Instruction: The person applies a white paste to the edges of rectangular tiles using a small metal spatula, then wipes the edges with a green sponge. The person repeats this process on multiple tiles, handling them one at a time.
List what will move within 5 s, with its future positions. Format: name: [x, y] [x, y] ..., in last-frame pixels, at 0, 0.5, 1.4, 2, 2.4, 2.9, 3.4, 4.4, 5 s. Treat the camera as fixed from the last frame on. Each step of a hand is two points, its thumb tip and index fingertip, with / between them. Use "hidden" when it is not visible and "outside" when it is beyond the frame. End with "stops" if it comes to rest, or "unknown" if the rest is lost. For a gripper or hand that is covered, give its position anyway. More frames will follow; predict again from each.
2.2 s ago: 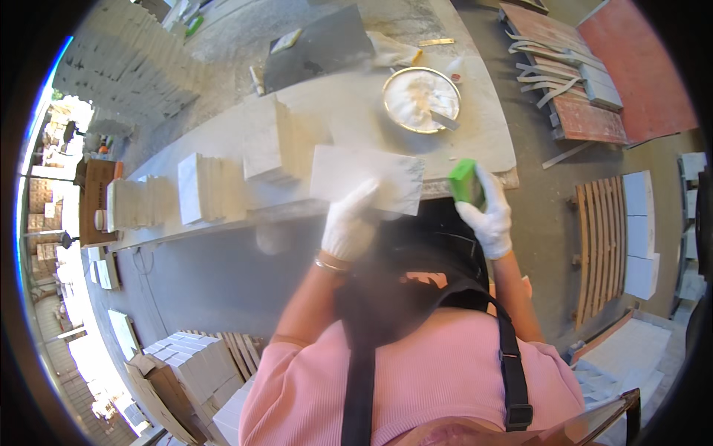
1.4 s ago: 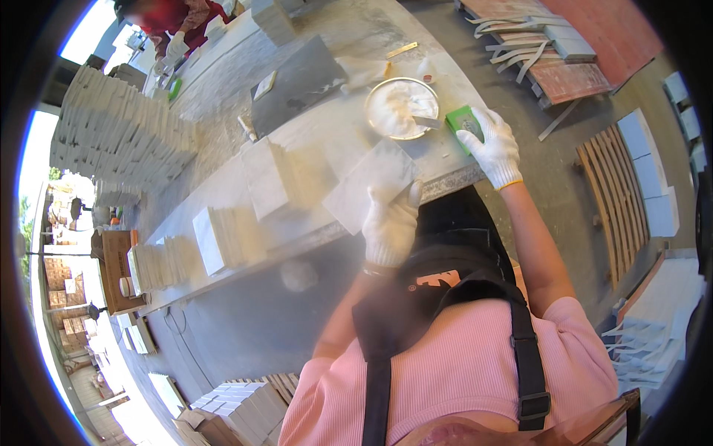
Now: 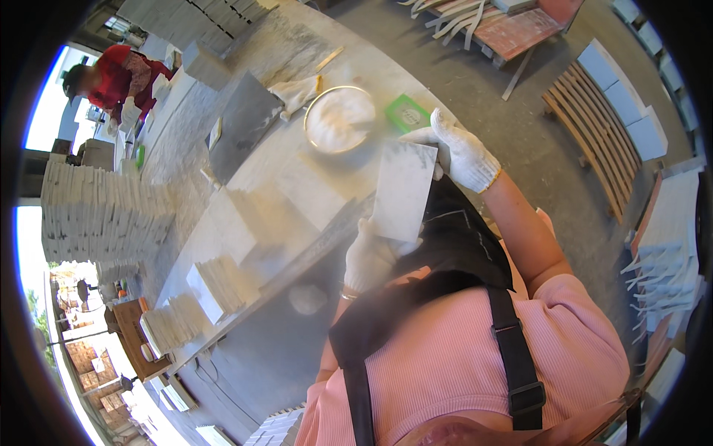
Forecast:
white marble tile with dark-veined end: [403, 191] [360, 212] [210, 296] [209, 287] [205, 284] [206, 284] [201, 296] stops
white marble tile: [313, 192] [313, 192] [313, 192] [313, 192] [313, 192] [313, 192] [313, 192] [334, 215] [365, 234]
left hand: [358, 217]/[393, 203] [332, 253]/[344, 221] [206, 321]/[207, 307] [214, 299]/[194, 306] [217, 276]/[189, 281] [217, 280]/[189, 284] [300, 258]/[288, 244] [343, 249]/[337, 234] [370, 258]/[359, 227]
right hand: [438, 106]/[396, 142] [398, 142]/[369, 168] [377, 177]/[363, 194] [396, 171]/[380, 181] [370, 138]/[333, 158] [437, 184]/[413, 201] [422, 191]/[400, 188] [369, 220]/[368, 214] [358, 166]/[355, 158]

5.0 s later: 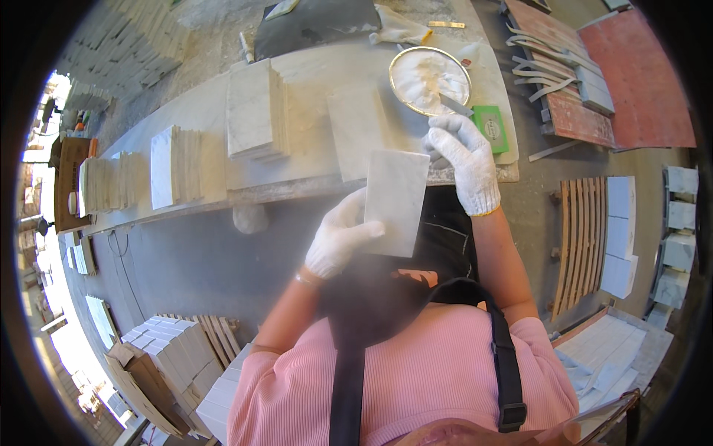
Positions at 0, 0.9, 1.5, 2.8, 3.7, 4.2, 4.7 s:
white marble tile: [394, 203] [389, 199] [402, 184] [395, 171] [411, 182] [303, 151] [243, 106]
left hand: [383, 229]/[381, 190] [380, 225]/[377, 184] [368, 181]/[387, 168] [366, 176]/[379, 160] [381, 185]/[394, 173] [277, 125]/[273, 104] [214, 80]/[200, 72]
right hand: [432, 136]/[430, 126] [451, 156]/[442, 146] [424, 174]/[414, 175] [423, 188]/[422, 172] [431, 209]/[426, 184] [403, 194]/[396, 169] [408, 187]/[408, 161]

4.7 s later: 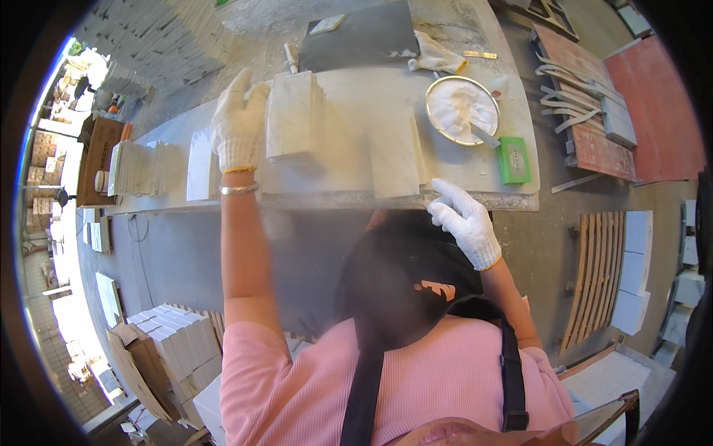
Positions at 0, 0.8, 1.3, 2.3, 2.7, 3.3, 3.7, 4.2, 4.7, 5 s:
white marble tile with grey streaks: [394, 154] [394, 158] [409, 202] [415, 205] [417, 205] [405, 189] [411, 194] [424, 217] [425, 208] [430, 208]
left hand: [263, 88]/[248, 77] [384, 188]/[376, 172] [412, 216]/[386, 166] [394, 197]/[403, 184] [396, 195]/[405, 183] [390, 183]/[402, 171] [396, 188]/[408, 178] [414, 211]/[420, 197] [405, 197]/[418, 191] [392, 214]/[416, 188]
right hand: [435, 208]/[436, 184] [430, 193]/[419, 180] [433, 230]/[432, 202] [440, 200]/[435, 185] [450, 158]/[446, 144] [412, 244]/[428, 177] [444, 227]/[464, 174] [425, 157]/[439, 114] [468, 191]/[461, 177] [449, 206]/[443, 197]

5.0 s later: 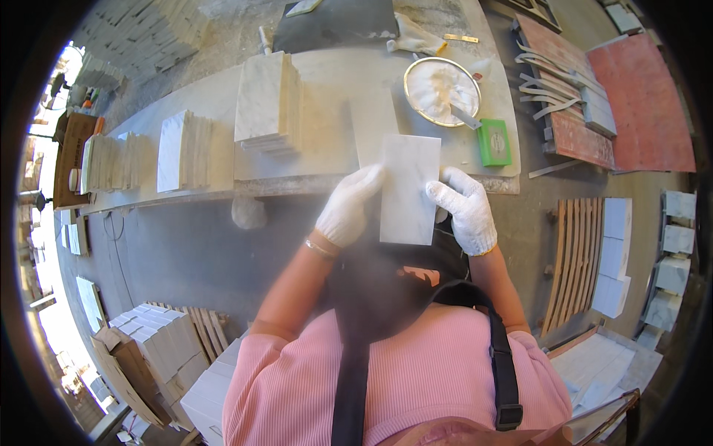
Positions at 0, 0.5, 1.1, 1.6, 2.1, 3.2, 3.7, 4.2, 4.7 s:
white marble tile with grey streaks: [410, 190] [444, 160] [417, 200] [415, 198] [413, 188] [391, 200] [365, 173] [268, 97] [266, 102]
left hand: [369, 197]/[394, 171] [388, 211]/[392, 195] [376, 197]/[391, 188] [350, 167]/[376, 174] [351, 187]/[376, 169] [364, 184]/[378, 169] [334, 157]/[345, 140] [249, 71]/[243, 65] [301, 75]/[274, 59]
right hand: [429, 188]/[422, 179] [466, 163]/[457, 154] [477, 182]/[446, 184] [465, 191]/[447, 189] [465, 183]/[441, 178] [424, 134]/[418, 129] [435, 169]/[428, 160] [431, 182]/[424, 170] [421, 188]/[413, 179]

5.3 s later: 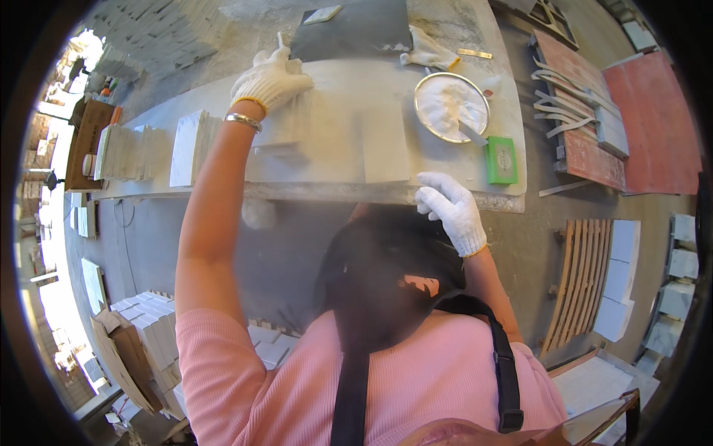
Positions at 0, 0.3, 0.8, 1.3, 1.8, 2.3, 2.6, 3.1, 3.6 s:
left hand: [312, 86]/[285, 54] [306, 111]/[288, 64] [386, 156]/[387, 121] [401, 228]/[406, 194] [378, 203]/[377, 173] [396, 129]/[397, 97] [385, 209]/[389, 180] [353, 183]/[358, 173] [363, 169]/[370, 171]

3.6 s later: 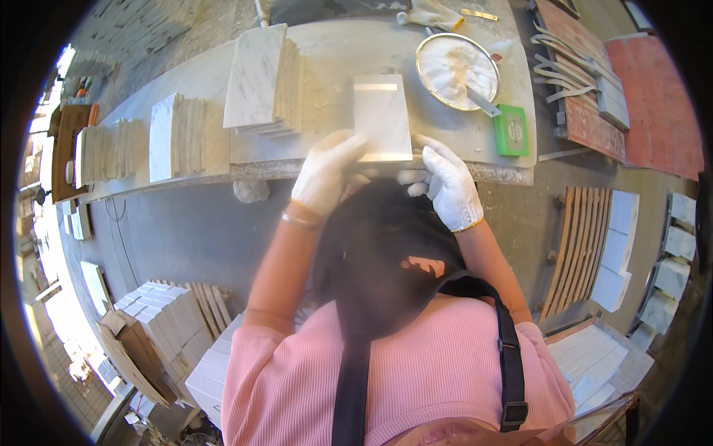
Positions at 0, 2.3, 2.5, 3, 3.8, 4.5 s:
plain white marble tile: [381, 118] [395, 162] [392, 161] [401, 158] [426, 120] [438, 112]
small metal spatula: [482, 103] [482, 103] [482, 103] [482, 103] [483, 101] [482, 88]
left hand: [360, 141]/[367, 142] [365, 159]/[367, 134] [360, 156]/[362, 134] [374, 173]/[382, 154] [418, 113]/[416, 105] [437, 105]/[425, 104]
right hand: [426, 152]/[410, 141] [472, 155]/[453, 142] [471, 157]/[449, 146] [435, 181]/[427, 161] [499, 114]/[509, 93] [503, 92]/[496, 83]

